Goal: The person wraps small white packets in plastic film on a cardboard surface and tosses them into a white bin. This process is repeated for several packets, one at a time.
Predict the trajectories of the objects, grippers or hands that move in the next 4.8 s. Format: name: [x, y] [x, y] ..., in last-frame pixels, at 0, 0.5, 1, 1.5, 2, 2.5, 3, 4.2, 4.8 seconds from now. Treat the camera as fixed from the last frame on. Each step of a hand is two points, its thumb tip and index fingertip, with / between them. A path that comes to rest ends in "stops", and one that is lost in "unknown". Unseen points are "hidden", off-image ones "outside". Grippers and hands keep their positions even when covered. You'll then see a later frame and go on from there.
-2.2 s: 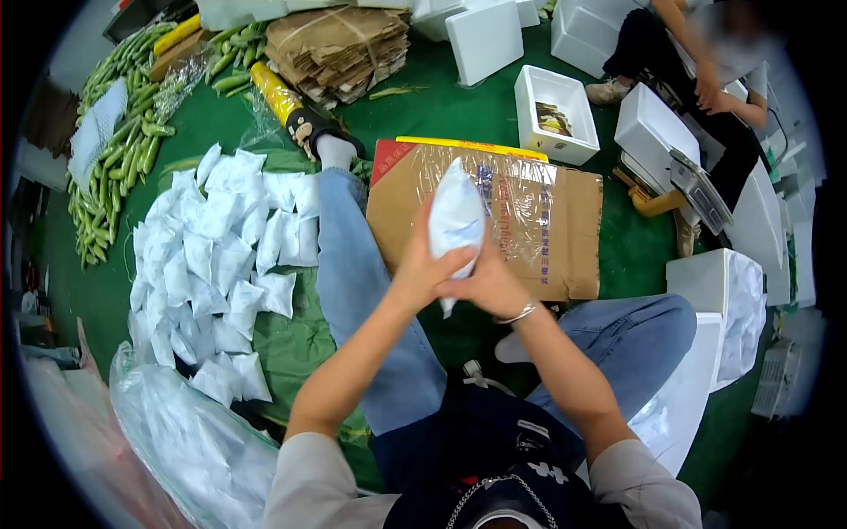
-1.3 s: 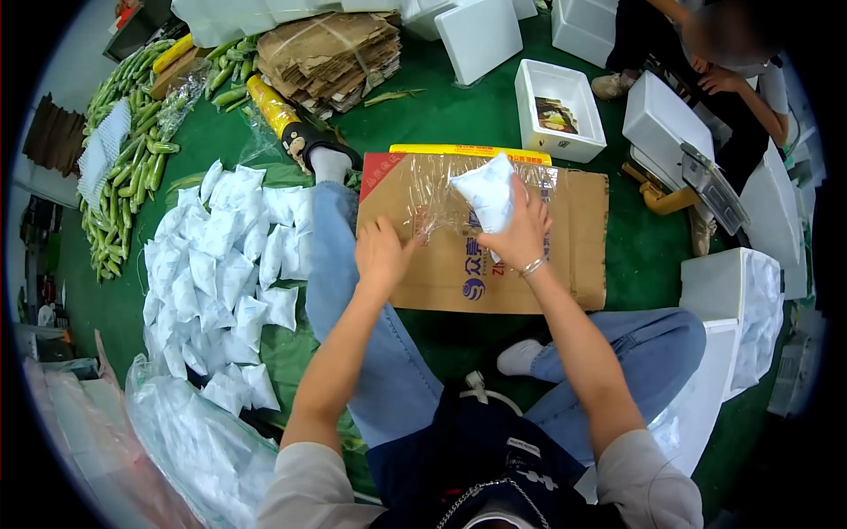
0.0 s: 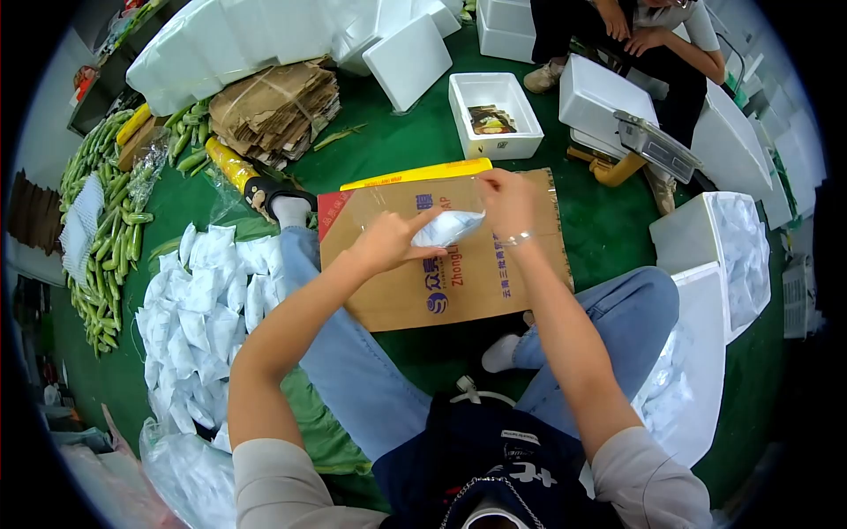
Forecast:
small white packet: [447, 229] [421, 300] [432, 250] [445, 403] [440, 374] [437, 355] [589, 354] hidden hidden
small white packet: [243, 367] [243, 367] [243, 367] [243, 367] [243, 367] [243, 367] hidden [256, 367] [310, 351]
clear plastic film: [430, 206] [423, 240] [418, 212] [410, 223] [429, 228] stops
left hand: [440, 254]/[440, 210] [429, 268]/[422, 263] [441, 243]/[416, 232] [476, 365]/[475, 386] [428, 321]/[467, 343] [417, 318]/[440, 315] [584, 386]/[579, 325] [257, 379]/[263, 383] [311, 402]/[313, 377]
right hand: [483, 181]/[484, 177] [460, 317]/[445, 272] [405, 212]/[410, 238] [409, 247]/[398, 242] [455, 315]/[454, 317] [447, 413]/[444, 372] [628, 326]/[619, 295] [480, 277]/[475, 272] [349, 360]/[331, 323]

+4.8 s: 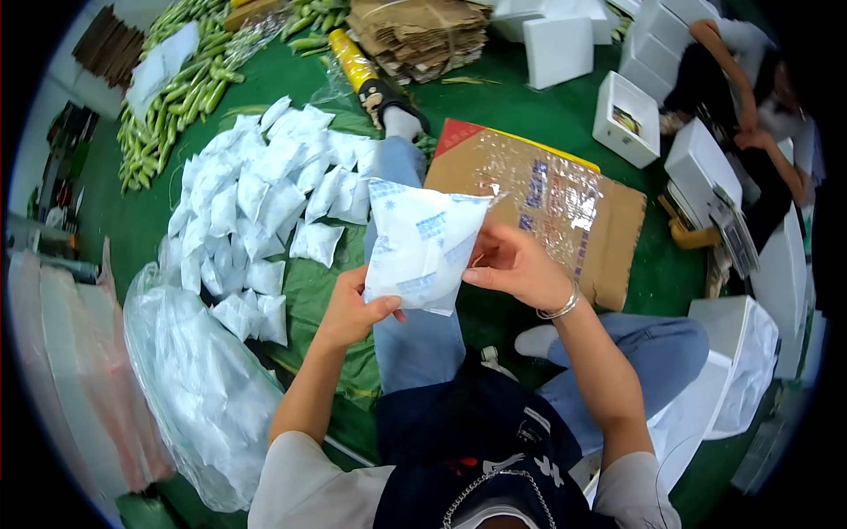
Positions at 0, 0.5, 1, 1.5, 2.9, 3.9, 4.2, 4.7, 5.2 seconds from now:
small white packet: [421, 247] [462, 275] [463, 254] [500, 245] [534, 191] [513, 269] [544, 239] [536, 253] [502, 326]
clear plastic film: [536, 196] [536, 196] hidden hidden [544, 176] [541, 209] [545, 193] [548, 183] [546, 208]
left hand: [397, 298]/[403, 276] [431, 311]/[440, 302] [446, 259]/[441, 257] [486, 261]/[477, 262] [531, 202]/[552, 170] [541, 240]/[524, 247] [548, 259]/[545, 213] [551, 228]/[539, 231] [523, 316]/[521, 339]
right hand: [470, 269]/[464, 228] [635, 310]/[627, 303] outside [576, 476]/[587, 461] [534, 214]/[540, 168] [546, 285]/[547, 243] [554, 259]/[539, 230] [526, 196]/[509, 196] [540, 266]/[530, 261]

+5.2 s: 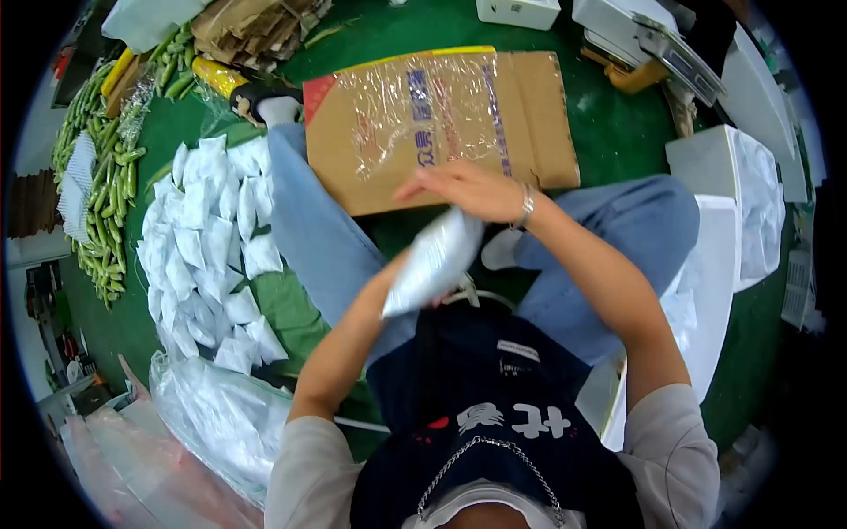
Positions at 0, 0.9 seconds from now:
small white packet: [433, 261] [506, 302]
left hand: [447, 242]/[461, 265] [518, 245]/[532, 258]
right hand: [419, 188]/[415, 185] [486, 329]/[498, 301]

